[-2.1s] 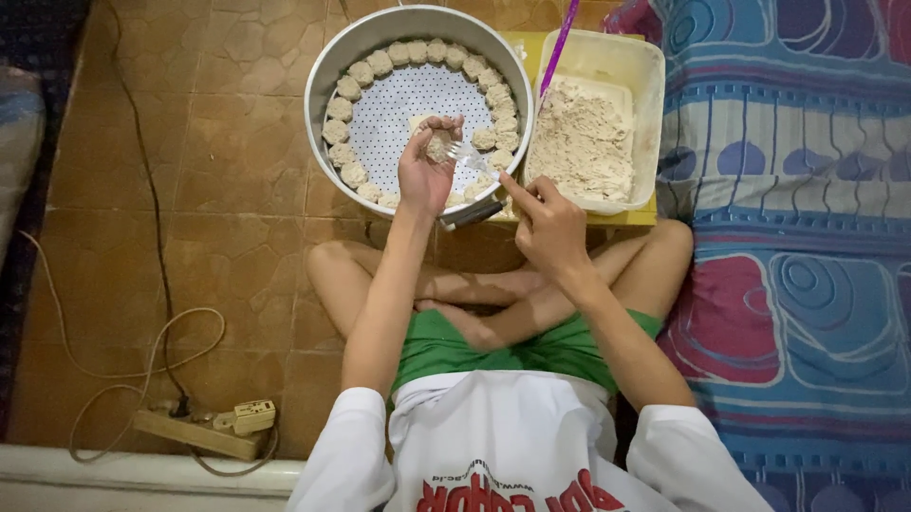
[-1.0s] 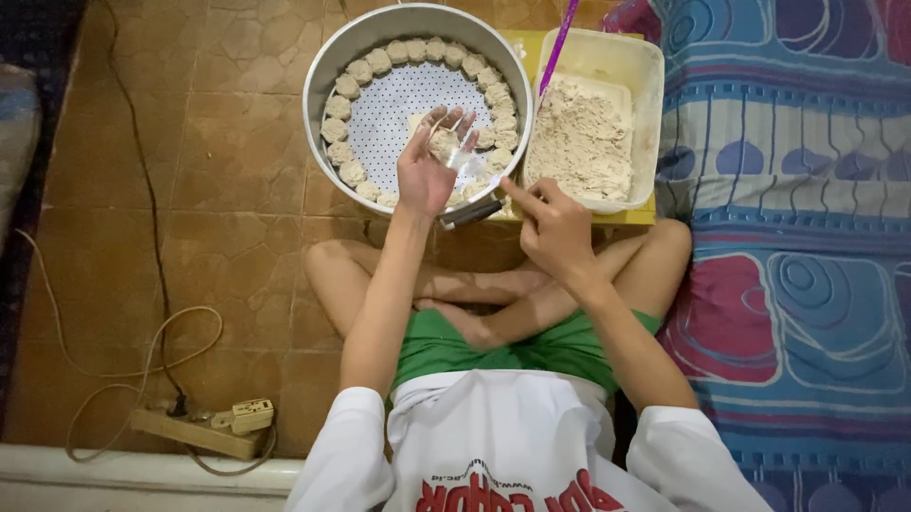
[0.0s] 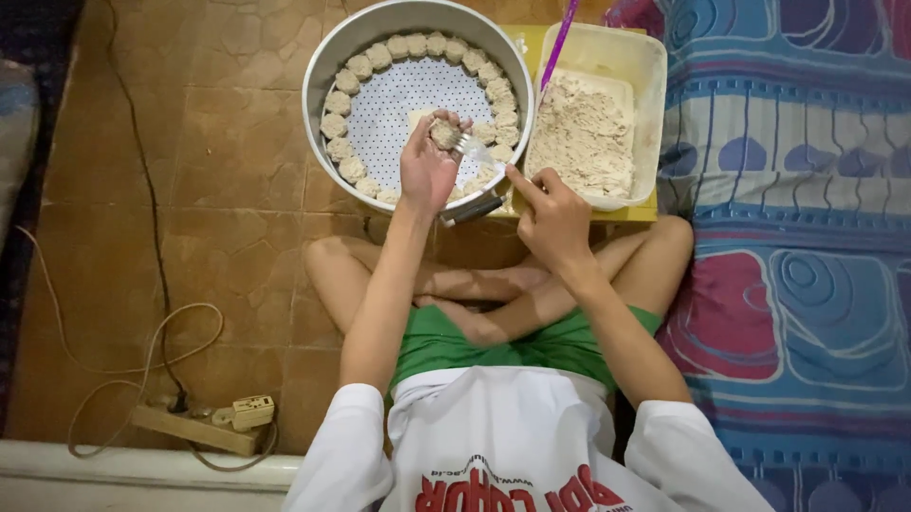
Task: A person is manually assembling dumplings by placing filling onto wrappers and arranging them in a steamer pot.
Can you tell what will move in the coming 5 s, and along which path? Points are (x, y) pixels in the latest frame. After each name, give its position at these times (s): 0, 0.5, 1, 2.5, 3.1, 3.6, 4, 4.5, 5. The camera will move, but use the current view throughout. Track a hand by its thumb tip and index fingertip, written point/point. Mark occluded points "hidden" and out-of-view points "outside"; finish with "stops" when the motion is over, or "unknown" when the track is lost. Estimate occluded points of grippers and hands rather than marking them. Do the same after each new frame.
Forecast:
metal fork: (490, 158) (488, 155) (493, 152) (592, 127) (584, 127) (537, 140) (497, 157) (494, 160) (502, 160)
dumpling: (444, 135) (446, 135) (449, 137) (456, 139) (462, 142) stops
left hand: (423, 119)/(439, 114) (427, 118)/(444, 113) (428, 119)/(451, 113) (463, 138)/(461, 123) (451, 130)/(467, 118) (447, 125)/(469, 117) (458, 131)/(472, 116) (449, 132)/(465, 121) (451, 122)/(474, 131)
right hand: (529, 201)/(503, 171) (530, 201)/(503, 166) (541, 189)/(510, 164) (615, 141)/(608, 133) (605, 142)/(601, 134) (564, 165)/(558, 155) (538, 196)/(511, 169) (544, 204)/(513, 177) (553, 197)/(524, 173)

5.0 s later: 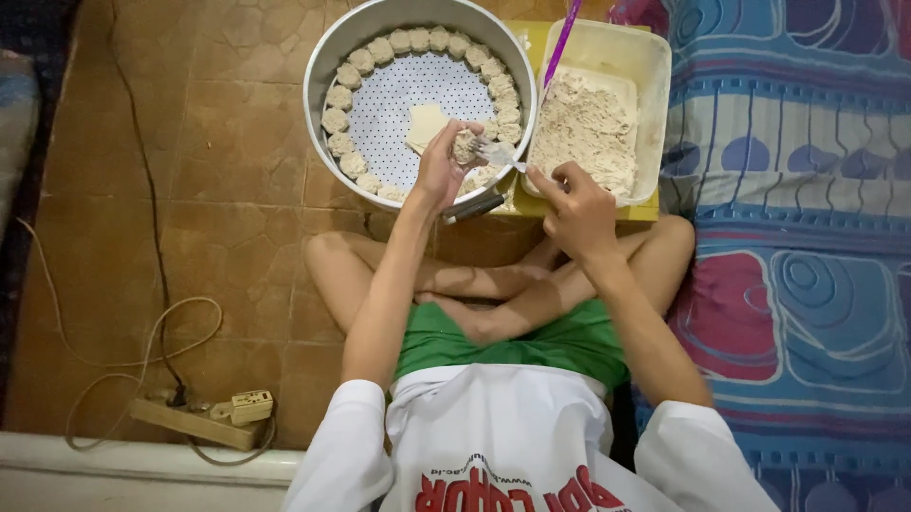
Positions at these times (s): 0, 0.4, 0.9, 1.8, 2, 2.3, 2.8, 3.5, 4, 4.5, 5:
metal fork: (507, 158) (512, 160) (506, 160) (509, 152) (494, 162) (502, 163) (614, 145) (597, 131) (592, 133) (566, 139) (496, 156)
left hand: (456, 120)/(478, 128) (455, 122)/(478, 134) (455, 120)/(479, 134) (444, 131)/(450, 112) (438, 121)/(449, 121) (440, 120)/(451, 123) (456, 127)/(454, 114) (455, 126)/(457, 117) (451, 122)/(459, 116) (445, 119)/(464, 116) (453, 122)/(475, 111)
right hand: (557, 195)/(528, 172) (567, 197)/(532, 169) (559, 193)/(524, 169) (554, 194)/(528, 165) (536, 203)/(510, 177) (548, 200)/(517, 175) (638, 158)/(631, 152) (618, 143)/(612, 137) (613, 145)/(606, 141) (590, 165)/(585, 153) (543, 197)/(512, 168)

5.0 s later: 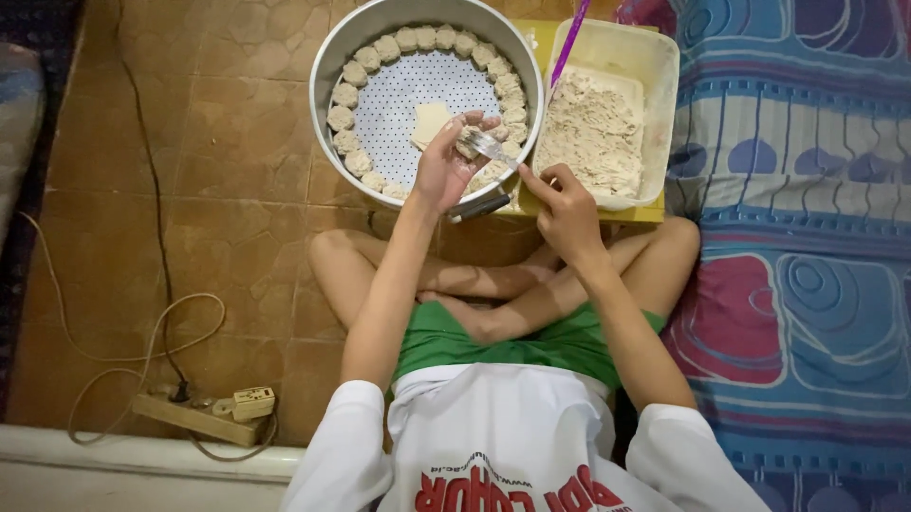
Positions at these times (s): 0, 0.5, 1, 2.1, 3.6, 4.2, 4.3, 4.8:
left hand: (456, 120)/(479, 110) (458, 130)/(471, 106) (451, 125)/(475, 112) (451, 124)/(467, 106) (444, 125)/(454, 115) (436, 121)/(456, 118) stops

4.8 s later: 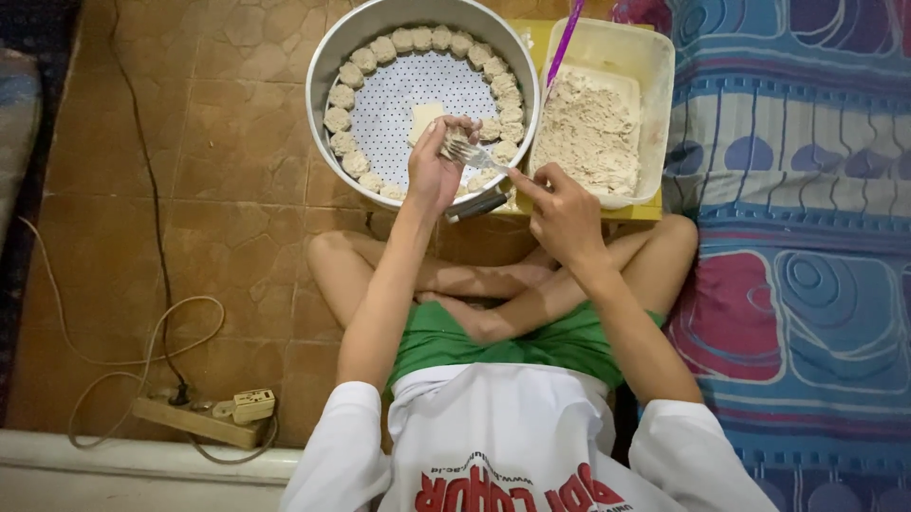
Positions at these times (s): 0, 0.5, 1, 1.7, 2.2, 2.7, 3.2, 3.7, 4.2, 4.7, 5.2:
left hand: (437, 120)/(452, 121) (429, 116)/(455, 112) (432, 117)/(445, 121) (427, 112)/(450, 103) (430, 119)/(441, 119) (432, 119)/(441, 119) (430, 119)/(442, 104) (433, 119)/(445, 117) stops
right hand: (539, 198)/(508, 174) (548, 195)/(520, 170) (539, 201)/(506, 173) (550, 197)/(522, 166) (531, 197)/(505, 173) (546, 198)/(513, 169) (546, 198)/(514, 170) (550, 185)/(523, 160) (544, 200)/(513, 171) stops

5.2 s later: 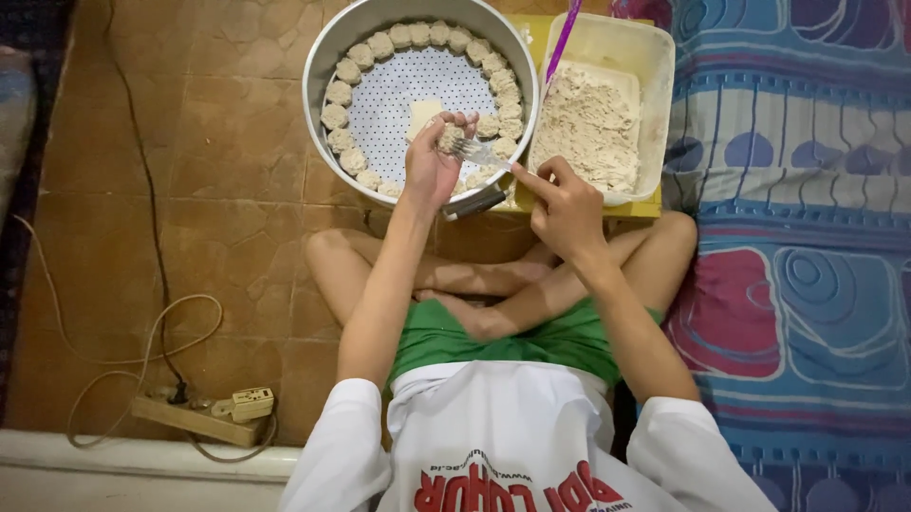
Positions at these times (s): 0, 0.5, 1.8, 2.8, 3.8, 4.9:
left hand: (439, 118)/(447, 117) (436, 118)/(445, 110) (437, 117)/(443, 114) (433, 116)/(443, 110) (432, 115)/(442, 99) (421, 115)/(437, 107)

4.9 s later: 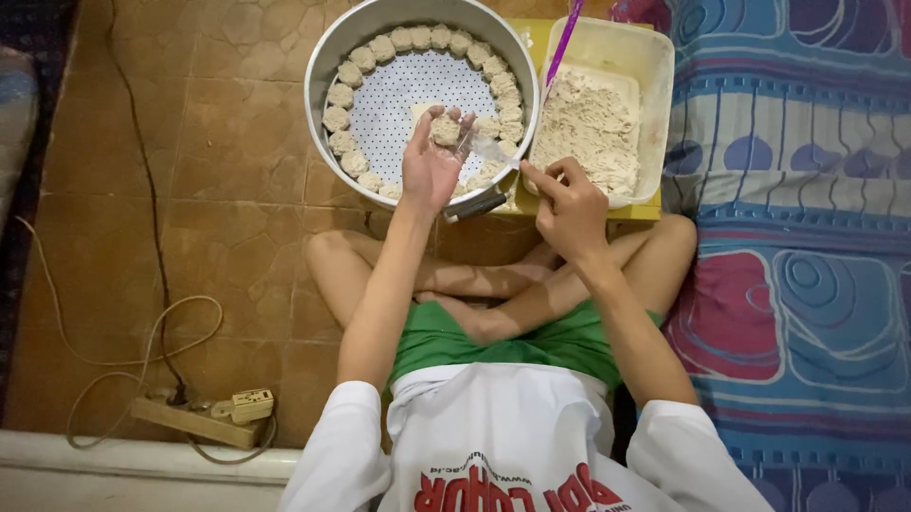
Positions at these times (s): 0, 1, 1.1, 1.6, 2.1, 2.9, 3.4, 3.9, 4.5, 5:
metal fork: (500, 154) (495, 159) (499, 153) (497, 154) (500, 157) (491, 160) (492, 166) (491, 165) (502, 157) (615, 103)
dumpling: (444, 131) (446, 132) (447, 132) (446, 129) (444, 132) (443, 139) (443, 136) (445, 135) (439, 132) (458, 144)
left hand: (422, 116)/(438, 108) (429, 116)/(438, 111) (429, 117)/(437, 112) (427, 117)/(438, 111) (427, 122)/(434, 104) (425, 116)/(437, 114) (425, 115)/(435, 112) (426, 116)/(438, 112) (415, 110)/(435, 105) (463, 151)/(458, 128)
right hand: (547, 192)/(521, 164) (542, 198)/(511, 167) (548, 195)/(517, 163) (545, 199)/(515, 167) (544, 197)/(517, 169) (534, 195)/(508, 171) (536, 194)/(510, 175) (534, 199)/(509, 175) (548, 198)/(522, 172) (637, 143)/(629, 120)

